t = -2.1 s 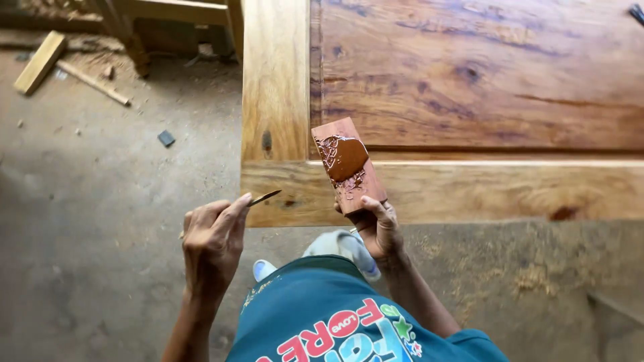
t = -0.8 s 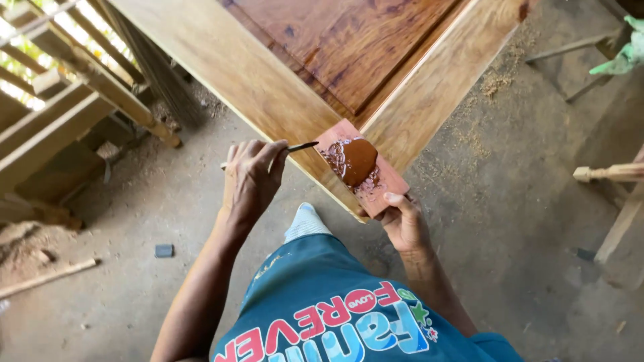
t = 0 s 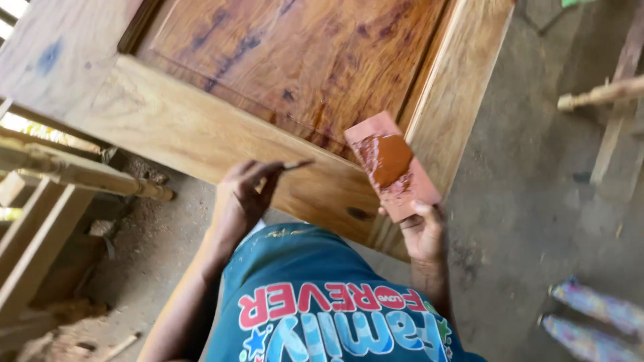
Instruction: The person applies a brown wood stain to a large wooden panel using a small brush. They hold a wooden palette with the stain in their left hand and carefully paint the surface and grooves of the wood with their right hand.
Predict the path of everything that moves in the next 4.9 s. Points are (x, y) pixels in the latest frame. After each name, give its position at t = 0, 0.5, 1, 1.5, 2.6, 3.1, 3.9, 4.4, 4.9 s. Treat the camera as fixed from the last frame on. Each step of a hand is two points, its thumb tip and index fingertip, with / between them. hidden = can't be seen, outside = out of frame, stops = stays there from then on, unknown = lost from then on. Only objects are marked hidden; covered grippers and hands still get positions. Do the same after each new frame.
small thin brush: (283, 168) (235, 54) (274, 100) (264, 143) (256, 142) (262, 104) (307, 141) (363, 176) (368, 169)
wooden palette block with brown stain: (392, 167) (352, 174) (326, 182) (313, 210) (285, 196) (299, 210) (408, 239) (463, 222) (462, 200)
left hand: (280, 171)/(284, 166) (233, 52)/(238, 46) (270, 96)/(274, 97) (261, 143)/(262, 141) (256, 142)/(256, 139) (253, 104)/(259, 102) (300, 143)/(308, 142) (354, 186)/(353, 152) (363, 178)/(357, 149)
right hand: (416, 200)/(416, 182) (352, 220)/(361, 203) (320, 227)/(331, 211) (309, 250)/(317, 239) (291, 234)/(296, 220) (302, 246)/(303, 231) (398, 283)/(409, 261) (467, 265)/(470, 235) (474, 243)/(472, 213)

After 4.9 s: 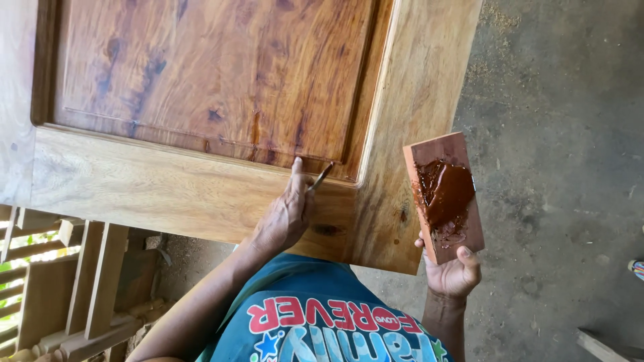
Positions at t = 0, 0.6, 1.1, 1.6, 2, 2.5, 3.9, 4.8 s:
small thin brush: (316, 183) (224, 149) (223, 144) (218, 142) (225, 145) (210, 143) (219, 151) (221, 151)
wooden palette block with brown stain: (444, 197) (419, 197) (403, 199) (402, 200) (400, 202) (397, 203) (390, 210) (383, 212)
left hand: (312, 196)/(297, 162) (216, 155)/(216, 149) (220, 148)/(221, 141) (214, 147)/(216, 140) (222, 151)/(225, 143) (206, 147)/(208, 141) (216, 154)/(218, 148) (218, 153)/(221, 148)
right hand: (459, 254)/(460, 212) (435, 253)/(442, 214) (412, 259)/(421, 218) (412, 260)/(420, 220) (411, 262)/(418, 220) (408, 266)/(415, 223) (399, 272)/(406, 228) (391, 274)/(401, 233)

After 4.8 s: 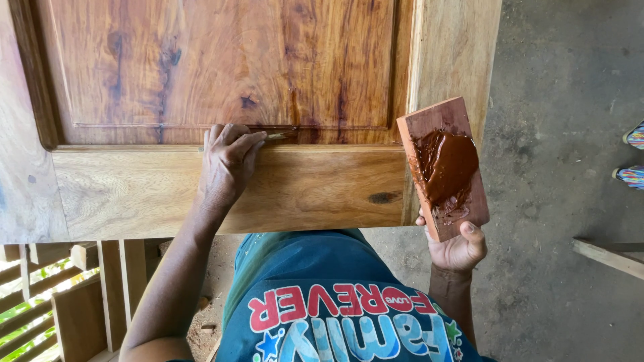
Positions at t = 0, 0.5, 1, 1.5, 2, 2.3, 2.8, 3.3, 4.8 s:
small thin brush: (265, 138) (261, 139) (258, 139) (263, 140) (259, 138) (262, 138) (255, 136) (269, 137) (252, 145)
wooden palette block with brown stain: (444, 168) (446, 170) (444, 175) (441, 174) (443, 175) (443, 176) (448, 178) (442, 175) (415, 119)
left hand: (262, 140)/(264, 135) (262, 142)/(263, 140) (254, 139)/(259, 139) (261, 140)/(264, 141) (257, 139)/(260, 140) (262, 139)/(265, 137) (254, 137)/(258, 134) (267, 141)/(271, 139) (243, 149)/(249, 144)
right hand: (467, 225)/(465, 185) (470, 230)/(468, 183) (467, 235)/(467, 189) (465, 234)/(465, 188) (466, 236)/(468, 190) (465, 236)/(466, 189) (468, 239)/(470, 192) (465, 237)/(467, 189) (437, 169)/(441, 147)

